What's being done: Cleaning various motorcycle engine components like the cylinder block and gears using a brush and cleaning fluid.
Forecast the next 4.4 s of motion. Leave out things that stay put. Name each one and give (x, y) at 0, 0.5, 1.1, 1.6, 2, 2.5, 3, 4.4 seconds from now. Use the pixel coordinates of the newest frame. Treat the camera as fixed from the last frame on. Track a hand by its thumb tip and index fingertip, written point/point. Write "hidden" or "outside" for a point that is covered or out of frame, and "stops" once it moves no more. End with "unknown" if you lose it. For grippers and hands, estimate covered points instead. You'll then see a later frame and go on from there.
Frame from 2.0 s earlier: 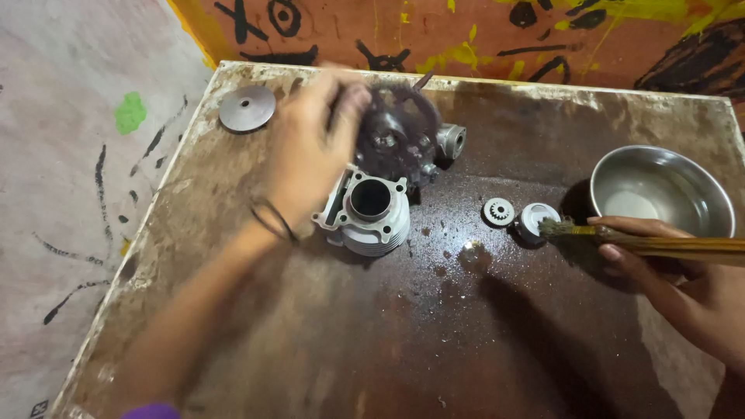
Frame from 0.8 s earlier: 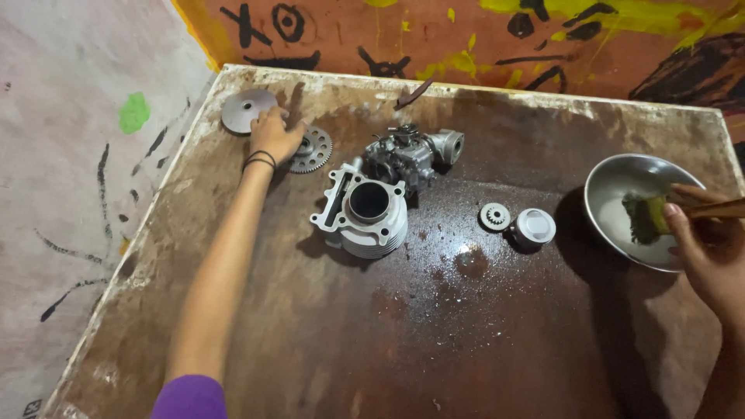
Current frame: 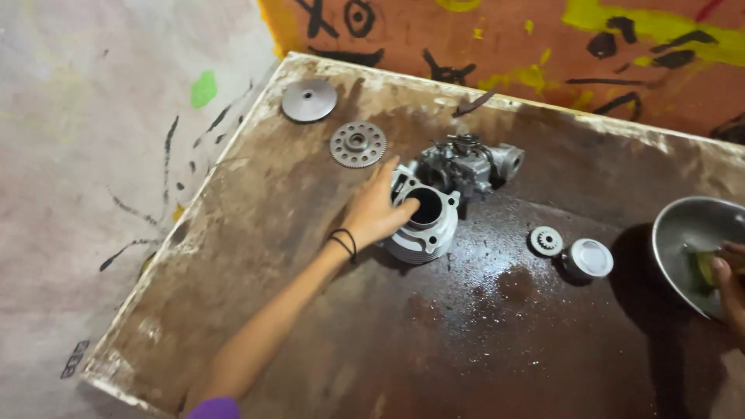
wooden paintbrush with red tip: (719, 267) (723, 281) outside (578, 302) (521, 331) (574, 283) (530, 303) (540, 283)
silver engine cylinder block: (419, 216) (427, 278) (498, 331) (515, 316) (510, 315) stops
left hand: (413, 202)/(391, 155) (427, 266)/(435, 208) (508, 333)/(574, 289) (499, 231)/(533, 261) (490, 230)/(522, 265) (486, 233)/(499, 272) (485, 230)/(491, 266) (483, 228)/(493, 269)
right hand: (716, 258)/(717, 250) (721, 278)/(729, 267) (731, 275)/(737, 267) (542, 306)/(535, 278) (520, 333)/(501, 289) (551, 281)/(545, 263) (506, 301)/(508, 272) (523, 291)/(526, 274)

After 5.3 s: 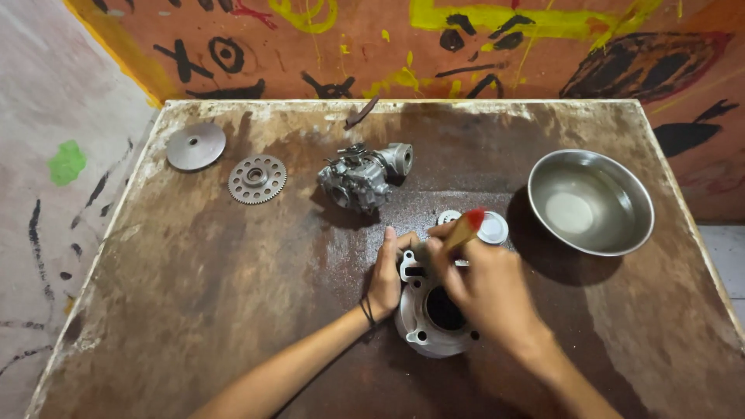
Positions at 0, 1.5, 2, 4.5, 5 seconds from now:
wooden paintbrush with red tip: (454, 239) (514, 271) (511, 260) (463, 248) (495, 243)
left hand: (387, 232)/(429, 249) (400, 230)/(415, 267) (398, 228)/(412, 263) unknown
right hand: (433, 248)/(437, 238) (479, 278)/(479, 270) (477, 262)/(479, 258) (446, 253)/(448, 247) (469, 246)/(474, 241)

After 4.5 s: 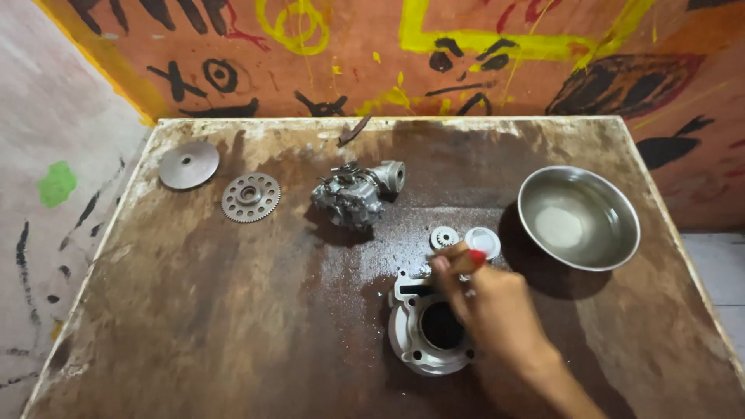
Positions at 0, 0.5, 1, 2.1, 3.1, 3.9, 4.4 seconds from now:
wooden paintbrush with red tip: (456, 265) (487, 260) (431, 302) (484, 254) (465, 291) (485, 292) (429, 313)
right hand: (440, 270)/(441, 264) (462, 263)/(467, 258) (425, 303)/(425, 284) (460, 269)/(470, 269) (452, 310)/(439, 289) (464, 305)/(449, 295) (412, 315)/(413, 291)

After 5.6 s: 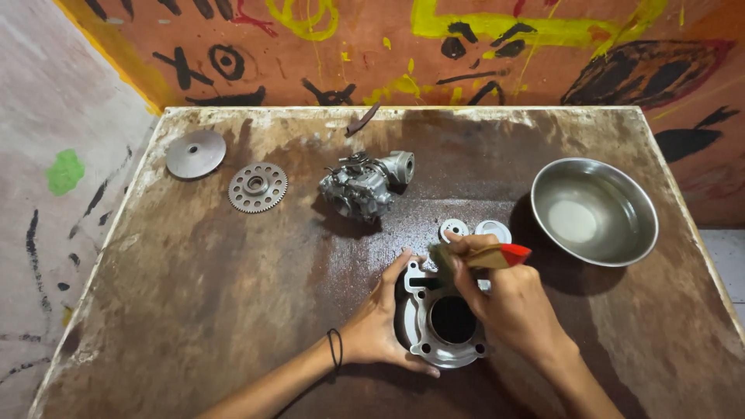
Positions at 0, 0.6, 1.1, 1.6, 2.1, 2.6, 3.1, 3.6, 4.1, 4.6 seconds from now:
wooden paintbrush with red tip: (477, 258) (476, 245) (493, 251) (488, 247) (471, 270) (474, 262) (446, 303) (445, 333) (454, 303) (467, 308)
left hand: (428, 376)/(399, 250) (429, 377)/(417, 256) (428, 378)/(398, 247) (427, 379)/(397, 249) (428, 379)/(397, 249) (427, 376)/(394, 247) (427, 378)/(392, 245) (426, 377)/(411, 247) (428, 379)/(420, 256) (425, 376)/(418, 257)
right hand: (456, 264)/(460, 246) (454, 259)/(461, 241) (470, 266)/(461, 251) (463, 257)/(455, 245) (446, 283)/(442, 266) (447, 274)/(441, 262) (428, 323)/(416, 309) (438, 352)/(420, 337) (437, 318)/(427, 303) (443, 324)/(433, 312)

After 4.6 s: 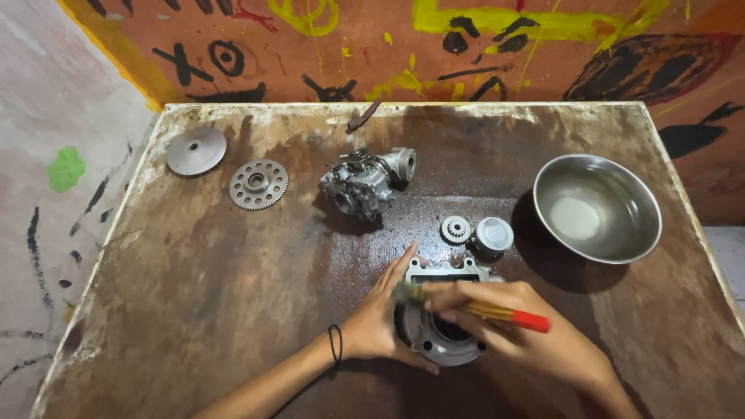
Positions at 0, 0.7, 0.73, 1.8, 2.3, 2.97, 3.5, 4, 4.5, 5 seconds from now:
wooden paintbrush with red tip: (471, 306) (500, 272) (506, 271) (514, 247) (488, 255) (512, 242) (499, 260) (477, 252) (450, 285) (472, 277)
left hand: (428, 374)/(422, 255) (431, 373)/(413, 244) (431, 372)/(413, 244) (433, 372)/(414, 243) (431, 372)/(412, 245) (430, 373)/(412, 244) (431, 373)/(412, 244) (431, 374)/(411, 245) (429, 374)/(421, 252) (430, 375)/(409, 243)
right hand: (447, 322)/(437, 310) (480, 286)/(466, 272) (486, 287)/(471, 270) (486, 247)/(483, 238) (460, 262)/(453, 246) (489, 249)/(483, 238) (468, 274)/(459, 251) (456, 264)/(450, 253) (435, 289)/(428, 278) (447, 287)/(441, 279)

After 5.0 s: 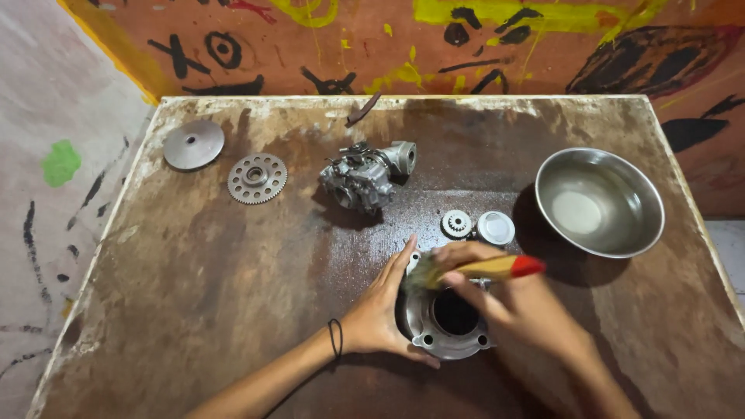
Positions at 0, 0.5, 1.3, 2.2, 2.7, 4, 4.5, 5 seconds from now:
wooden paintbrush with red tip: (475, 270) (474, 276) (487, 272) (481, 308) (481, 308) (480, 336) (480, 312) (480, 323)
right hand: (450, 281)/(444, 272) (455, 289)/(451, 275) (462, 283)/(454, 272) (452, 320)/(447, 314) (453, 312)/(449, 305) (454, 340)/(454, 339) (455, 326)/(451, 320) (454, 338)/(452, 338)

